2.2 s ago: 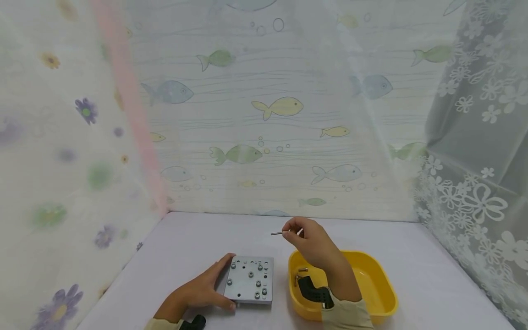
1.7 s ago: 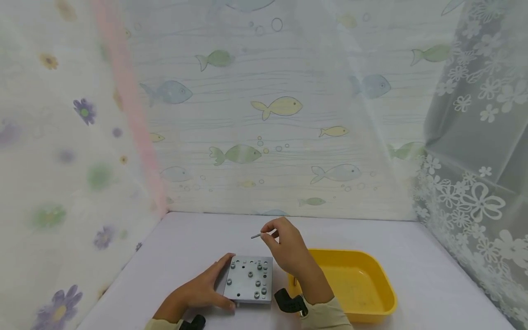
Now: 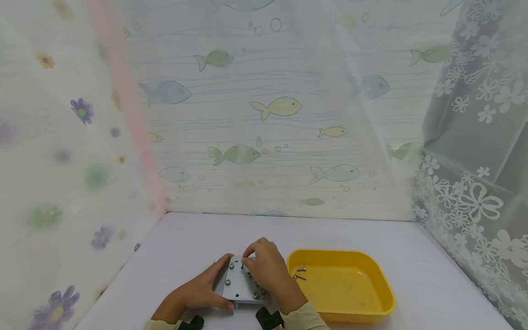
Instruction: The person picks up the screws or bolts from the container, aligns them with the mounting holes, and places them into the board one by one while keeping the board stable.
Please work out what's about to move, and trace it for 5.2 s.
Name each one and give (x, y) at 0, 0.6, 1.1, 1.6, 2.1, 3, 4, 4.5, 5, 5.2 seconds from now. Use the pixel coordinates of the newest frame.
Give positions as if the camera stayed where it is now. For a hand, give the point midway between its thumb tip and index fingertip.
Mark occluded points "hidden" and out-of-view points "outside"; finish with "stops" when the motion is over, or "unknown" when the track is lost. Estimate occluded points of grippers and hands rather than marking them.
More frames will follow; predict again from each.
right hand: (241, 259) (239, 264) (240, 266) (240, 267) (239, 262) (266, 259) (298, 264) (302, 269) (303, 273) (303, 275)

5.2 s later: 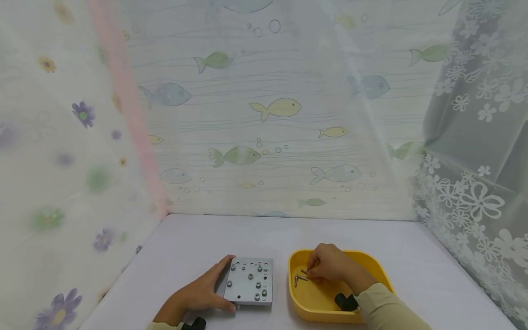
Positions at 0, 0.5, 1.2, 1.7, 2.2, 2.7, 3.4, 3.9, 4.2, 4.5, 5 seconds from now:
small silver screw: (304, 272) (304, 274) (306, 275) (307, 262) (308, 248) (304, 248) (289, 254) (279, 261) (273, 266) (268, 270) (261, 276)
right hand: (304, 275) (305, 276) (308, 276) (306, 263) (309, 250) (306, 250) (292, 255) (283, 262) (276, 267) (271, 270) (262, 275)

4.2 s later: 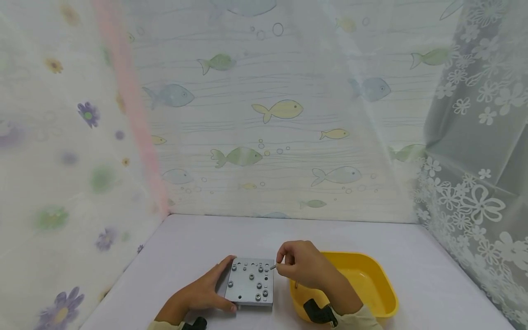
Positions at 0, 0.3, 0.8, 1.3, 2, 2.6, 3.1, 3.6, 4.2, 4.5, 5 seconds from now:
small silver screw: (274, 267) (270, 270) (262, 276) (257, 281) (248, 292) (243, 295) stops
right hand: (277, 267) (272, 270) (263, 276) (258, 280) (248, 291) (245, 293) (243, 294) (239, 295) stops

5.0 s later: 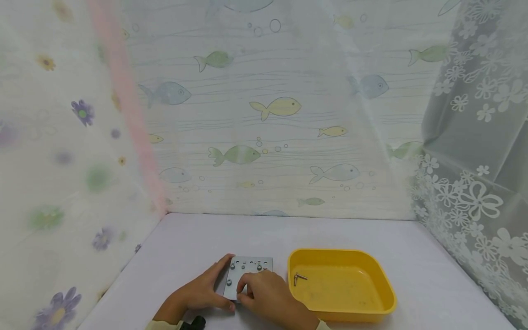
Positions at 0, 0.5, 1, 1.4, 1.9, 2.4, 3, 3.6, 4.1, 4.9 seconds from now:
right hand: (236, 296) (236, 296) (235, 295) (239, 286) (253, 277) (272, 271) (292, 270) (295, 277) (298, 278) (308, 278)

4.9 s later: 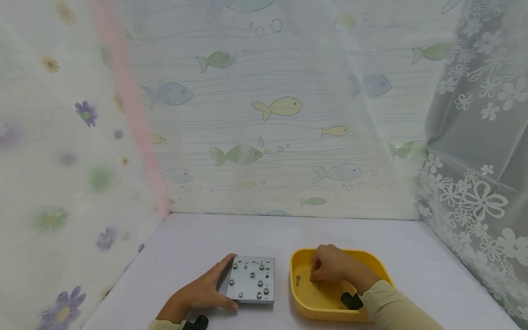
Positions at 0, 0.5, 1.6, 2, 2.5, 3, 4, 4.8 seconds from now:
long thin silver screw: (313, 278) (318, 284) (301, 284) (303, 287) (310, 292) (315, 294) (311, 275) (295, 259)
right hand: (311, 278) (316, 275) (304, 284) (309, 285) (310, 285) (313, 290) (313, 272) (296, 257)

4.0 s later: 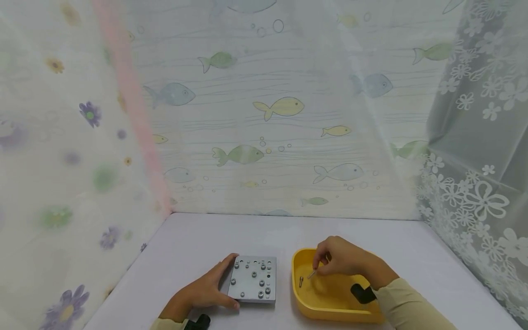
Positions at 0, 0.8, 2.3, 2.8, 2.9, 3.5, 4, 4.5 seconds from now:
long thin silver screw: (313, 274) (296, 258) (276, 261) (274, 265) stops
right hand: (314, 272) (298, 257) (276, 258) (273, 262) (273, 262) (272, 265) (277, 261) (287, 260)

